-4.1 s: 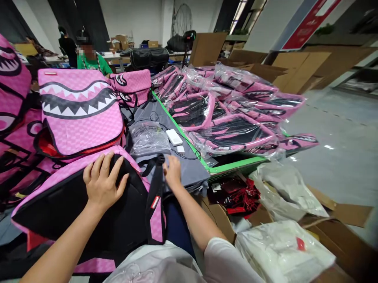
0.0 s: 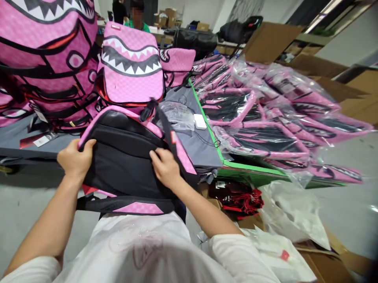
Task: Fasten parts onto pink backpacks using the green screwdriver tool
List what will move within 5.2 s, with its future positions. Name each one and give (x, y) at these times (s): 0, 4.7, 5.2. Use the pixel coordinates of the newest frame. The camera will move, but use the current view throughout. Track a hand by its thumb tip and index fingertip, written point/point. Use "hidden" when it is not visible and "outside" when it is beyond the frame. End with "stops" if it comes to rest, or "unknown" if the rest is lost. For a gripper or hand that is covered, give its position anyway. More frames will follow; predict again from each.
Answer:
right hand: (154, 160)/(150, 151) (181, 109)/(184, 108) unknown

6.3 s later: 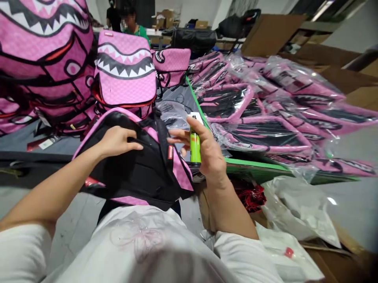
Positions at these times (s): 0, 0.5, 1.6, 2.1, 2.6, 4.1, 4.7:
pink backpack with black back panel: (133, 159) (129, 162) (124, 155) (123, 156) (122, 156) (131, 158) (148, 166)
green screwdriver tool: (195, 144) (169, 136) (167, 145) (167, 141) (165, 141) (167, 148) (162, 158)
left hand: (141, 147)/(134, 143) (149, 155)/(147, 148) (150, 151)/(151, 151) (150, 152)/(152, 151) (150, 152)/(152, 151) (132, 149)/(126, 145) (143, 152)/(143, 147)
right hand: (198, 139)/(181, 122) (164, 134)/(158, 137) (157, 142)/(159, 146) (157, 141)/(159, 145) (156, 140)/(158, 146) (156, 147)/(156, 142) (153, 153)/(151, 143)

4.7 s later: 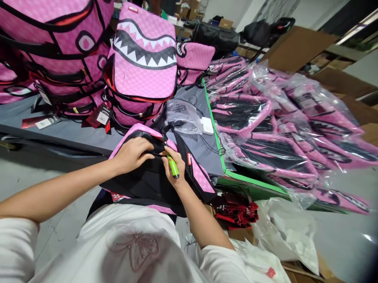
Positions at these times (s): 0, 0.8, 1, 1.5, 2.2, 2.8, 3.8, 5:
pink backpack with black back panel: (155, 169) (148, 166) (148, 165) (148, 167) (147, 167) (144, 167) (147, 163) (150, 165)
green screwdriver tool: (172, 164) (168, 159) (169, 155) (165, 155) (163, 153) (163, 154) (162, 154) (158, 153)
left hand: (152, 152)/(152, 147) (152, 151)/(166, 124) (154, 149)/(165, 124) (152, 148)/(164, 127) (152, 145)/(159, 129) (153, 141)/(158, 129) (153, 143)/(158, 130) (142, 151)/(155, 124)
right hand: (164, 156)/(164, 145) (162, 156)/(165, 149) (161, 153)/(161, 149) (159, 153)/(160, 152) (160, 155)/(154, 152) (159, 155)/(154, 152) (156, 152)/(156, 152) (155, 153)/(153, 151)

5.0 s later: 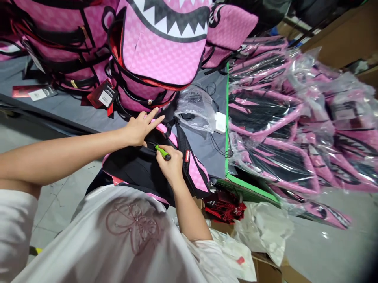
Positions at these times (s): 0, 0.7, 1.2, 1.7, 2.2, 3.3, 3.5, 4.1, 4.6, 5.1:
pink backpack with black back panel: (152, 164) (157, 163) (154, 161) (152, 159) (152, 159) (155, 156) stops
green screwdriver tool: (163, 152) (164, 153) (153, 147) (151, 146) (154, 147) (155, 145) stops
left hand: (145, 146)/(165, 118) (141, 138)/(160, 114) (140, 136)/(156, 113) stops
right hand: (159, 152)/(157, 149) (160, 152)/(158, 149) (149, 149)/(149, 145) (147, 148)/(146, 144) (150, 148)/(148, 143) (153, 148)/(147, 141) stops

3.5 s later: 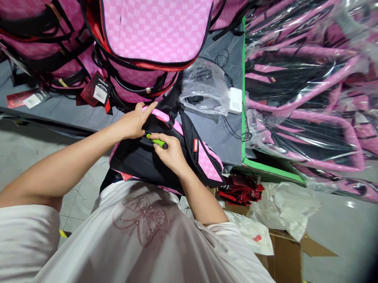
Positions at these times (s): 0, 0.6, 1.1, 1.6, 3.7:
pink backpack with black back panel: (161, 152) (161, 152) (164, 151) (163, 151) (165, 160)

